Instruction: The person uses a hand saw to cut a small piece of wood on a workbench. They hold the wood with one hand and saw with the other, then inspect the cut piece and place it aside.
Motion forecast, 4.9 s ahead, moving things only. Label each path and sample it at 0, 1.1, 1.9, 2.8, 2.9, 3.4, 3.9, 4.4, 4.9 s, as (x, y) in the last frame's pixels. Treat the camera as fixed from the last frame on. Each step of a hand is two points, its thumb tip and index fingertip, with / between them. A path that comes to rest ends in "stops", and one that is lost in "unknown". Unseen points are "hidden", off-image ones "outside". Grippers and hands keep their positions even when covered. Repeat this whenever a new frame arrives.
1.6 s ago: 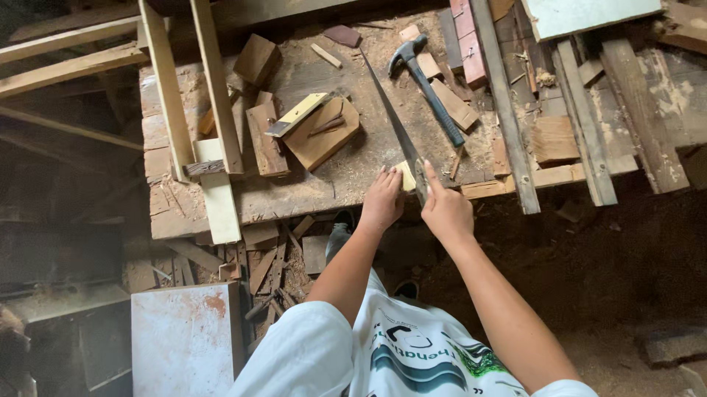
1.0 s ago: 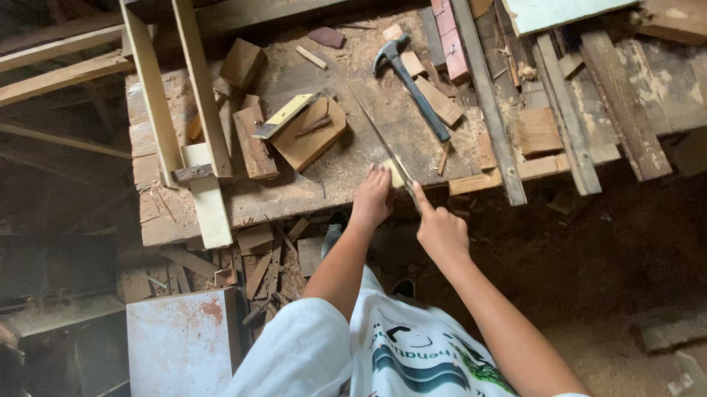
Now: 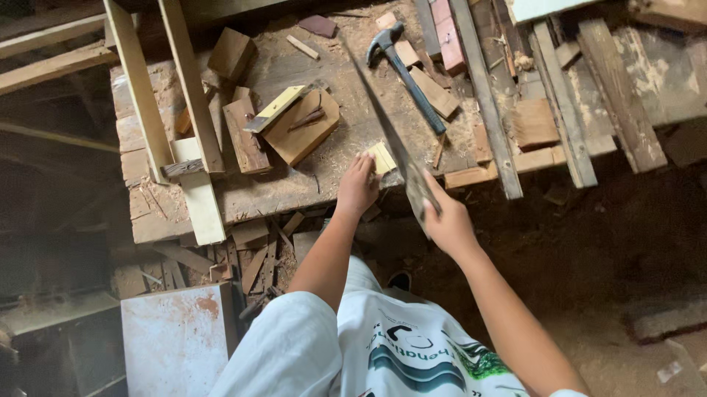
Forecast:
hand saw: (395, 146) (399, 181) (458, 223) (379, 127) (379, 123) (392, 166) (461, 258) (374, 117) (374, 122)
right hand: (428, 205)/(427, 171) (442, 247)/(435, 212) (489, 311)/(497, 278) (411, 180)/(410, 151) (411, 177)/(408, 145) (439, 230)/(433, 199) (497, 330)/(500, 295) (407, 171)/(405, 137) (405, 175)/(401, 142)

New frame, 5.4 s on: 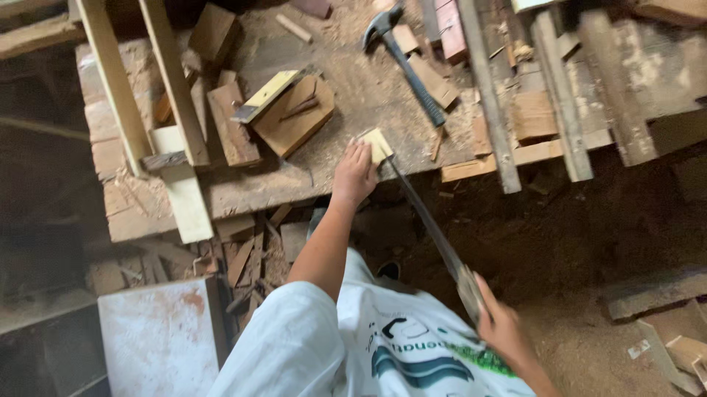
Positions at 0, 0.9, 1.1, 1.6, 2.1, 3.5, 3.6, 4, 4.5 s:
hand saw: (433, 232) (372, 123) (366, 119) (421, 211) (445, 219) (381, 127) (376, 126) (375, 128) (446, 247)
right hand: (476, 308)/(479, 274) (408, 173)/(402, 139) (409, 177)/(402, 144) (460, 277)/(458, 243) (485, 301)/(488, 269) (421, 176)/(416, 145) (419, 182)/(413, 151) (414, 195)/(413, 162) (491, 327)/(493, 290)

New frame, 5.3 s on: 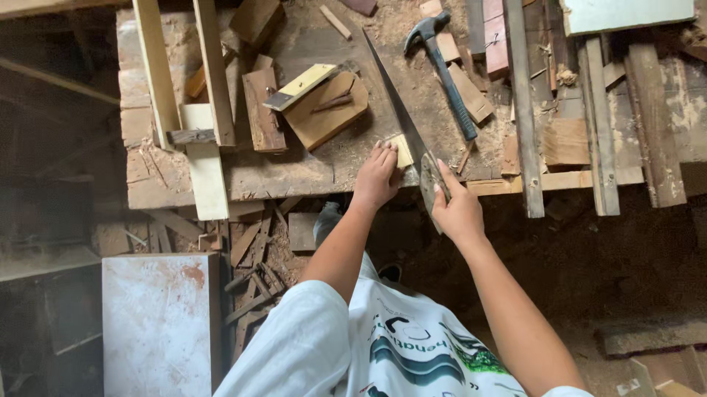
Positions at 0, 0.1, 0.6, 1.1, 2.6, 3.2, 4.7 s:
hand saw: (409, 130) (407, 129) (403, 128) (401, 132) (405, 124) (402, 121) (394, 130)
right hand: (437, 192)/(438, 159) (437, 192)/(439, 160) (427, 195)/(431, 163) (431, 195)/(433, 163) (428, 179)/(429, 143) (430, 178)/(428, 142) (423, 194)/(418, 159)

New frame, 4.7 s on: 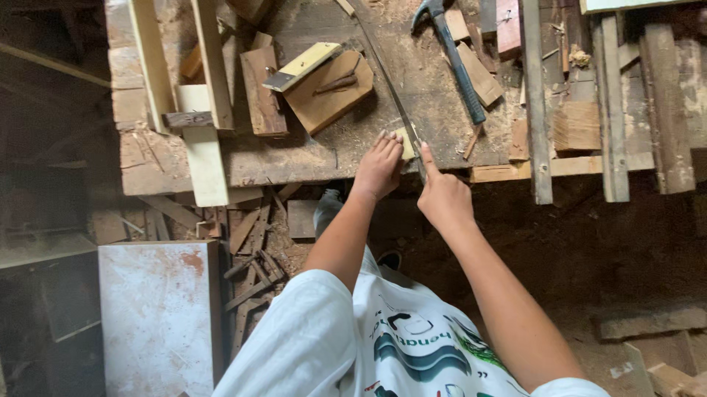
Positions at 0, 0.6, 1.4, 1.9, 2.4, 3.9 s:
hand saw: (402, 112) (435, 207) (426, 127) (413, 113) (418, 147) (421, 146)
left hand: (402, 159)/(404, 142) (402, 159)/(403, 138) (402, 160)/(401, 137) (400, 161)/(403, 139) (397, 161)/(403, 138) (399, 150)/(403, 123)
right hand: (431, 181)/(427, 144) (465, 292)/(466, 253) (447, 203)/(456, 174) (433, 161)/(433, 145) (440, 208)/(441, 189) (435, 208)/(438, 191)

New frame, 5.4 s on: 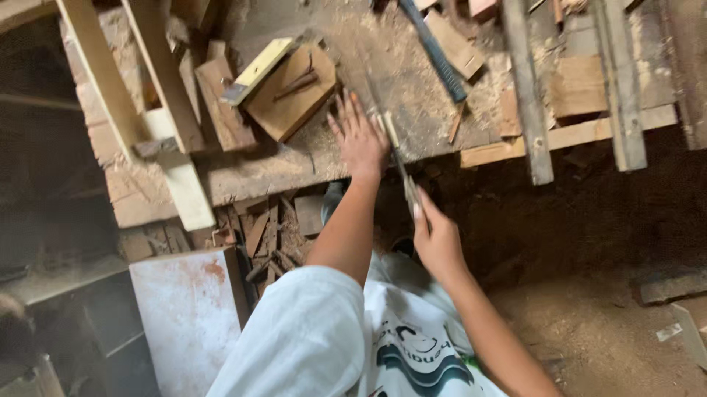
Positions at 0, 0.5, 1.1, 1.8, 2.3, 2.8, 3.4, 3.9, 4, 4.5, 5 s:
hand saw: (392, 149) (394, 148) (392, 144) (392, 148) (385, 129) (388, 120) (451, 32) outside stops
small pale wood block: (382, 131) (386, 135) (385, 132) (385, 133) (383, 131) (387, 127) (381, 117) (366, 65) (363, 47) outside outside
left hand: (374, 116)/(350, 92) (375, 117)/(353, 93) (374, 117)/(351, 91) (375, 115)/(352, 90) (375, 113)/(353, 87) (375, 118)/(354, 91) (390, 143)/(372, 95) (367, 99)/(348, 21) (358, 87)/outside (345, 53)/outside outside
right hand: (417, 205)/(418, 186) (415, 203)/(416, 184) (414, 206)/(415, 186) (413, 202)/(413, 181) (411, 195)/(412, 176) (410, 193)/(412, 174) (457, 138)/(469, 109) (395, 44)/(393, 61) (386, 25)/(388, 46) outside/(372, 23) outside

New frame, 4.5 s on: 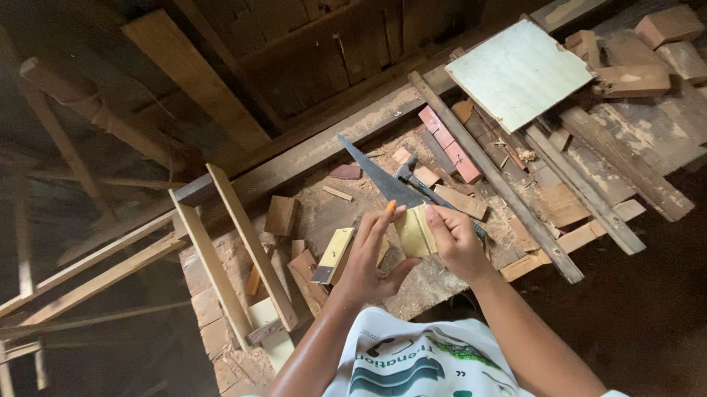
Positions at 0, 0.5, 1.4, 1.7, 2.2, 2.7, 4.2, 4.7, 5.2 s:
small pale wood block: (415, 232) (423, 212) (489, 187) (525, 184) (465, 165) (422, 183) hidden hidden hidden
thin pale wood strip: hidden hidden hidden hidden hidden hidden (392, 250) (386, 262) (388, 276)
left hand: (420, 262)/(393, 202) (431, 241)/(393, 185) (502, 221)/(462, 145) (552, 214)/(501, 126) (482, 188)/(429, 141) (425, 202)/(412, 168) (296, 228)/(296, 214) unknown
right hand: (430, 210)/(425, 234) (437, 193)/(415, 202) (497, 166)/(493, 201) (542, 176)/(499, 180) (474, 161)/(458, 174) (437, 178)/(425, 190) (400, 262)/(399, 258) (390, 269)/(391, 273) (397, 286)/(396, 285)

